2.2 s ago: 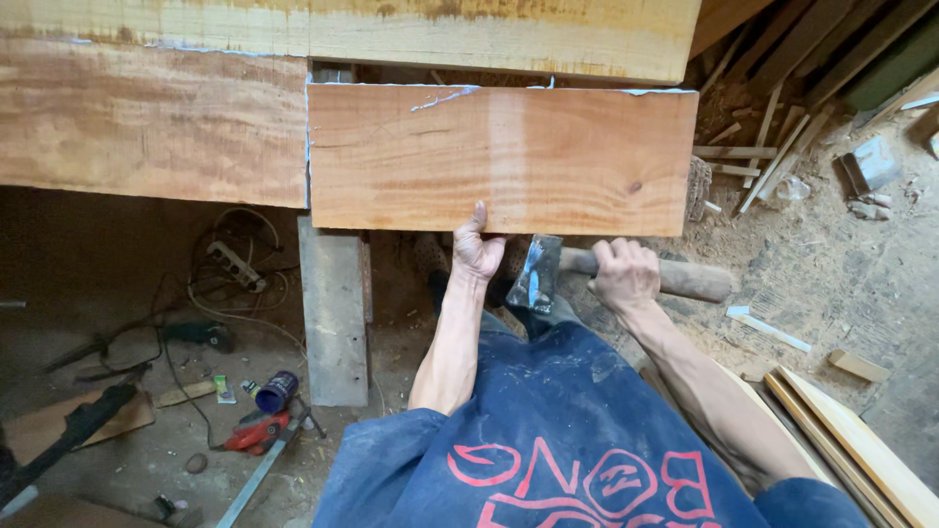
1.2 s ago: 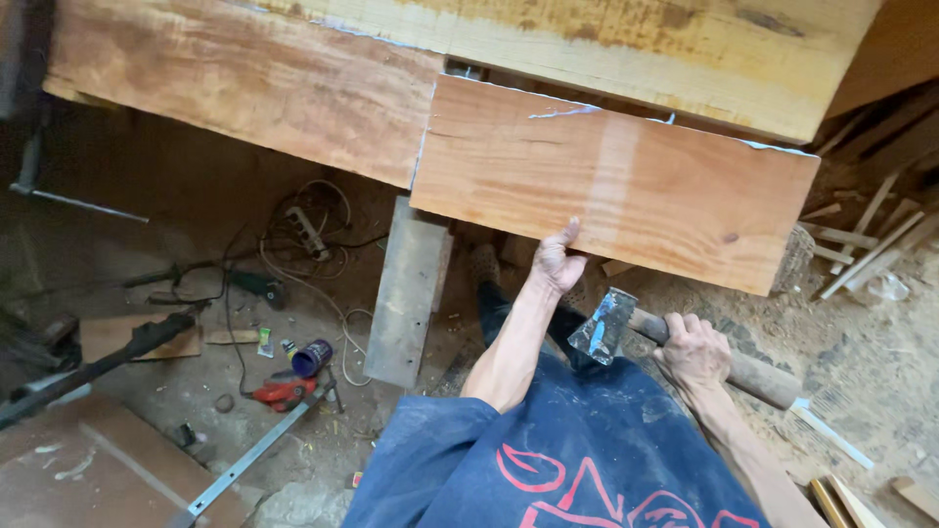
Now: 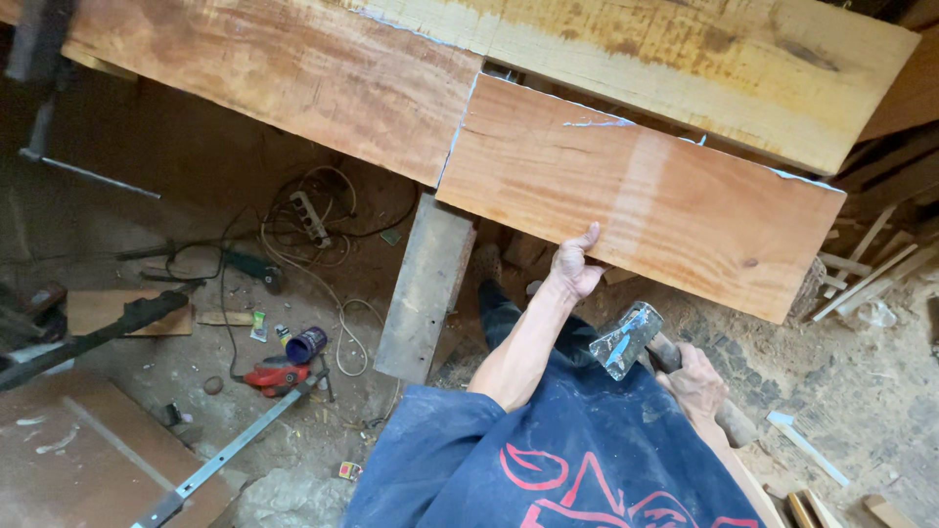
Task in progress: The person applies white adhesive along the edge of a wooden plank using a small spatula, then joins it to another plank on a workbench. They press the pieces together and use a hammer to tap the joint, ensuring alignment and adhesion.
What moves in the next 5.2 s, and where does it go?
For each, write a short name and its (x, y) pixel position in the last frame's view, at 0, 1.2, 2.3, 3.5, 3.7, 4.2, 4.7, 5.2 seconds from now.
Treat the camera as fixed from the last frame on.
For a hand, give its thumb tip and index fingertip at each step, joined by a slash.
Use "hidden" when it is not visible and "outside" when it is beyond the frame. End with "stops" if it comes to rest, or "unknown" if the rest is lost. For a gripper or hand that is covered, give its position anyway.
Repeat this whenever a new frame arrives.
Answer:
short reddish wooden plank with glued edges: (634, 197) (619, 192) (613, 197) (604, 210) (583, 226) (594, 224) (611, 221) (611, 225)
hatchet hammer with thick wooden handle: (671, 362) (632, 425) (616, 361) (726, 401) (757, 384) (822, 302) (877, 303) (881, 316)
left hand: (594, 224)/(606, 218) (578, 220)/(589, 216) (581, 225)/(592, 221) (570, 242)/(580, 232) (554, 260)/(560, 241) (560, 272)/(561, 247) (569, 276)/(571, 249) (571, 277)/(571, 247)
right hand: (659, 372)/(676, 351) (651, 394)/(637, 387) (643, 335)/(629, 332) (738, 377)/(736, 369) (767, 360)/(763, 344) (808, 264)/(786, 258) (857, 259)/(836, 252) (865, 274)/(842, 267)

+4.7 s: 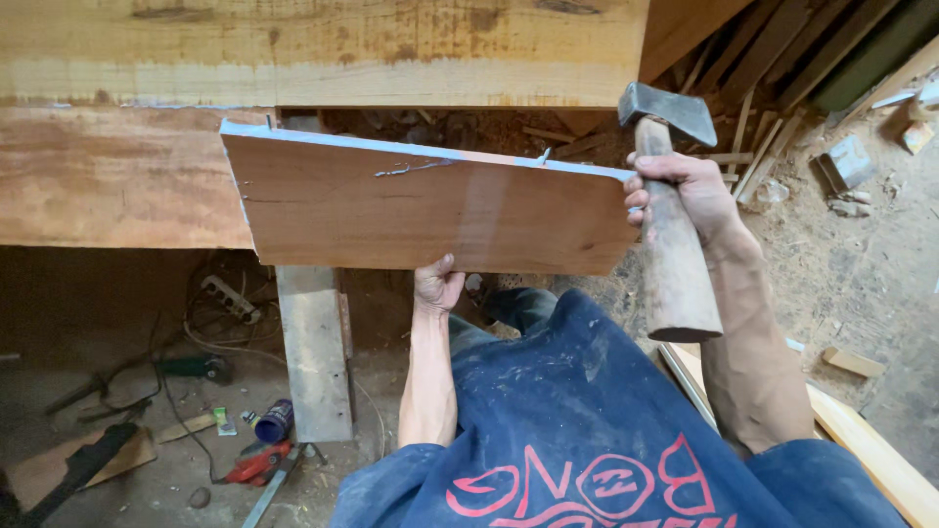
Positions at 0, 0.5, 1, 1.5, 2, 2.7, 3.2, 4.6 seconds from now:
short reddish wooden plank with glued edges: (437, 202) (438, 206) (411, 228) (398, 217) (481, 202) (496, 185) (482, 181) (484, 177)
hatchet hammer with thick wooden handle: (666, 201) (672, 213) (667, 230) (625, 228) (618, 306) (602, 276) (594, 273) (587, 277)
left hand: (445, 260)/(442, 232) (447, 261)/(442, 230) (414, 266)/(408, 235) (402, 261)/(397, 227) (473, 245)/(473, 225) (466, 227)/(471, 210) (455, 224)/(458, 209) (457, 221)/(462, 208)
right hand: (631, 166)/(619, 163) (641, 179)/(629, 176) (638, 196)/(620, 191) (603, 207)/(596, 185) (626, 274)/(628, 272) (609, 246)/(617, 229) (600, 239)/(606, 224) (600, 246)/(604, 236)

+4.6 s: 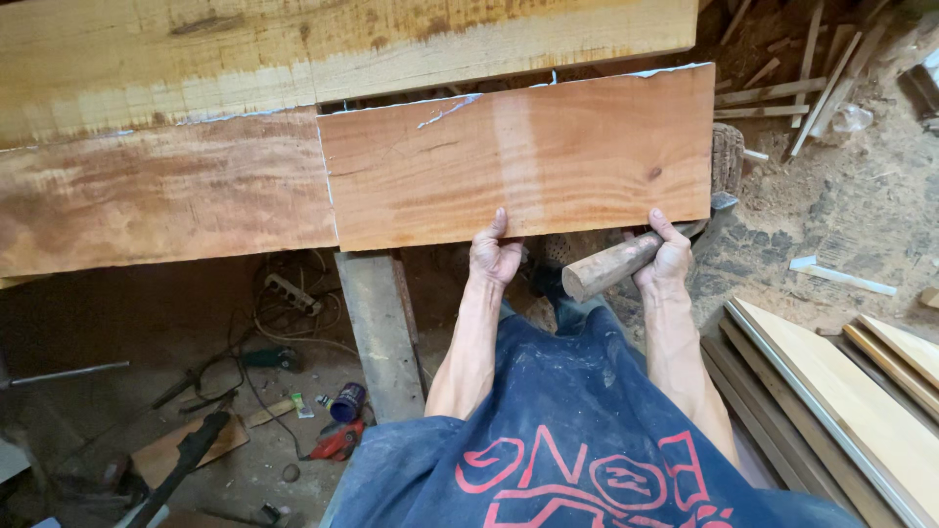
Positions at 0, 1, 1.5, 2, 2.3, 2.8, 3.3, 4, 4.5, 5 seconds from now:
short reddish wooden plank with glued edges: (519, 160) (512, 164) (518, 161) (530, 144) (529, 138) (521, 127) (515, 123) (472, 122) (466, 119) (462, 133)
hatchet hammer with thick wooden handle: (646, 246) (556, 312) (569, 310) (599, 306) (605, 305) (622, 312) (514, 152) (409, 43) (399, 44) (401, 72)
left hand: (499, 211)/(501, 196) (498, 207)/(508, 196) (507, 207)/(511, 192) (486, 198)/(489, 182) (453, 196)/(461, 179) (463, 188)/(467, 169) (432, 194)/(438, 173) (417, 194)/(421, 175) (426, 194)/(425, 175) (419, 198)/(418, 177)
right hand: (656, 212)/(658, 200) (574, 267)/(559, 276) (583, 260)/(562, 273) (593, 261)/(582, 265) (599, 261)/(587, 270) (600, 291)/(570, 272) (492, 167)/(476, 131) (408, 69)/(407, 46) (407, 69)/(400, 43) (386, 76)/(374, 63)

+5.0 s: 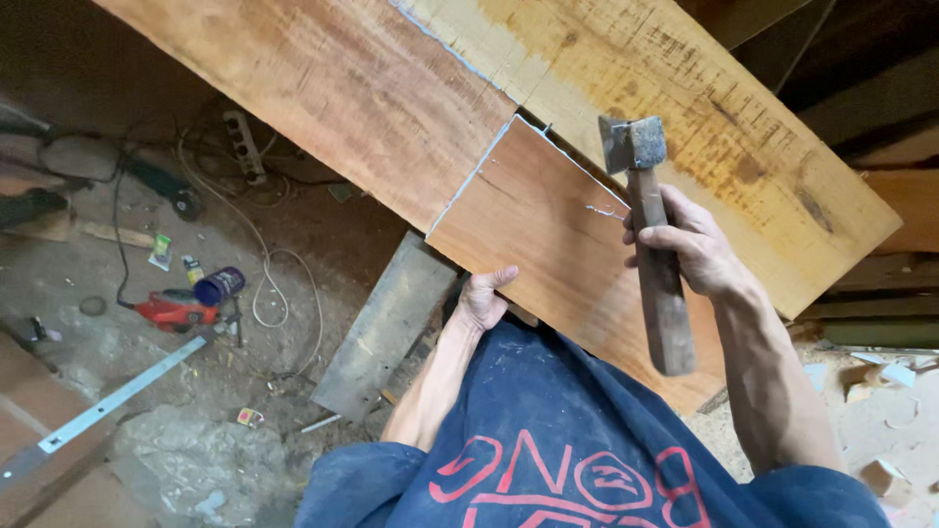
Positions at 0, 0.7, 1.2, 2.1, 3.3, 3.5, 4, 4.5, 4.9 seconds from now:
short reddish wooden plank with glued edges: (590, 264) (584, 252) (589, 253) (563, 246) (584, 259) (579, 260) (578, 257) (580, 248) (576, 267)
hatchet hammer with thick wooden handle: (651, 235) (631, 178) (660, 173) (592, 204) (651, 178) (603, 185) (619, 181) (658, 132) (632, 149)
left hand: (511, 269)/(514, 242) (507, 271)/(508, 243) (510, 272)/(511, 244) (497, 253)/(504, 228) (505, 282)/(513, 257) (501, 285)/(509, 251) (500, 284)/(509, 251) (489, 273)/(493, 239) (471, 272)/(474, 249)
right hand: (643, 228)/(631, 195) (596, 163)/(614, 147) (613, 153)/(632, 133) (575, 172)/(578, 158) (623, 127)/(616, 110) (576, 146)/(568, 127) (599, 143)/(594, 116) (669, 188)/(695, 170) (608, 190)/(648, 165)

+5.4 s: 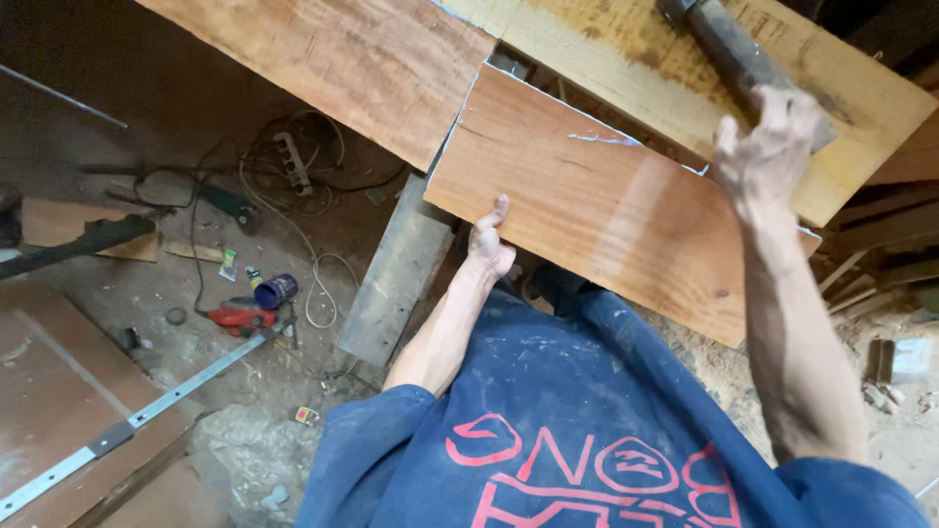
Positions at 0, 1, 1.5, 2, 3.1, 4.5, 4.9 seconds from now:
short reddish wooden plank with glued edges: (616, 202) (624, 219) (635, 213) (643, 206) (616, 184) (636, 215) (642, 207)
hatchet hammer with thick wooden handle: (738, 62) (774, 87) (774, 87) (774, 87) (712, 5) (576, 324) (574, 314)
left hand: (501, 197)/(512, 187) (500, 195)/(511, 186) (505, 199)/(514, 189) (512, 183)/(519, 174) (513, 172)/(507, 172) (527, 184)/(524, 181) (530, 181)/(525, 181)
right hand: (736, 131)/(748, 110) (641, 287)/(644, 290) (651, 285)/(665, 282) (653, 278)/(660, 270) (707, 48)/(739, 19) (571, 321)/(585, 301) (566, 316)/(584, 293)

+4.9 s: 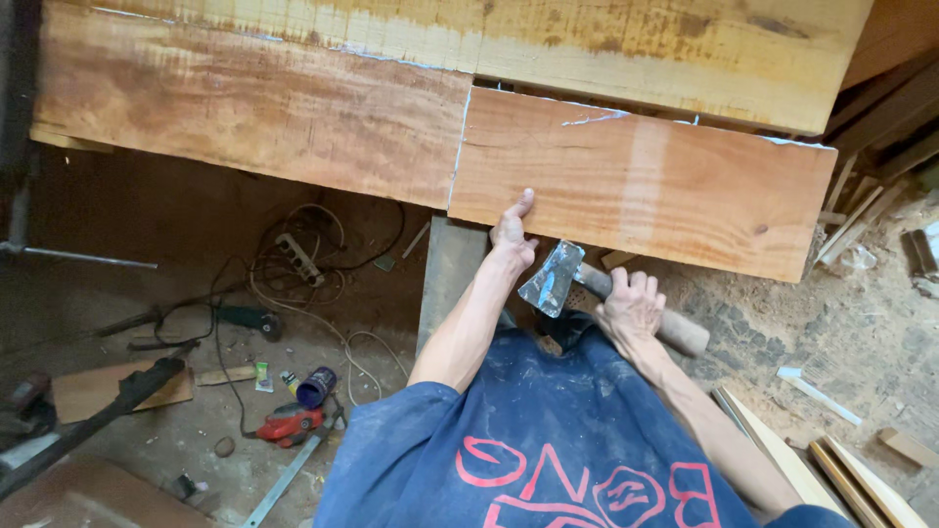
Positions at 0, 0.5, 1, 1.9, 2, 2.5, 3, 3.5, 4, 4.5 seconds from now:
short reddish wooden plank with glued edges: (638, 182) (636, 184) (631, 183) (638, 193) (632, 201) (624, 189) (629, 184) (609, 170) stops
hatchet hammer with thick wooden handle: (613, 296) (612, 294) (675, 304) (629, 345) (624, 330) (625, 314) (615, 342) (497, 373) (401, 358) (402, 270)
left hand: (530, 194)/(524, 197) (532, 192)/(527, 194) (521, 191)/(519, 191) (517, 199)/(516, 195) (516, 199)/(514, 197) (513, 194)/(510, 194) (506, 186)/(498, 201) (458, 236)/(469, 253) (330, 225)/(330, 203) (436, 148)/(460, 121)
right hand: (606, 305)/(614, 278) (609, 308)/(615, 284) (649, 313)/(652, 305) (643, 314)/(632, 319) (641, 307)/(624, 309) (635, 280)/(623, 286) (606, 295)/(606, 304) (516, 323)/(513, 329) (441, 314)/(440, 318) (420, 251)/(411, 253)

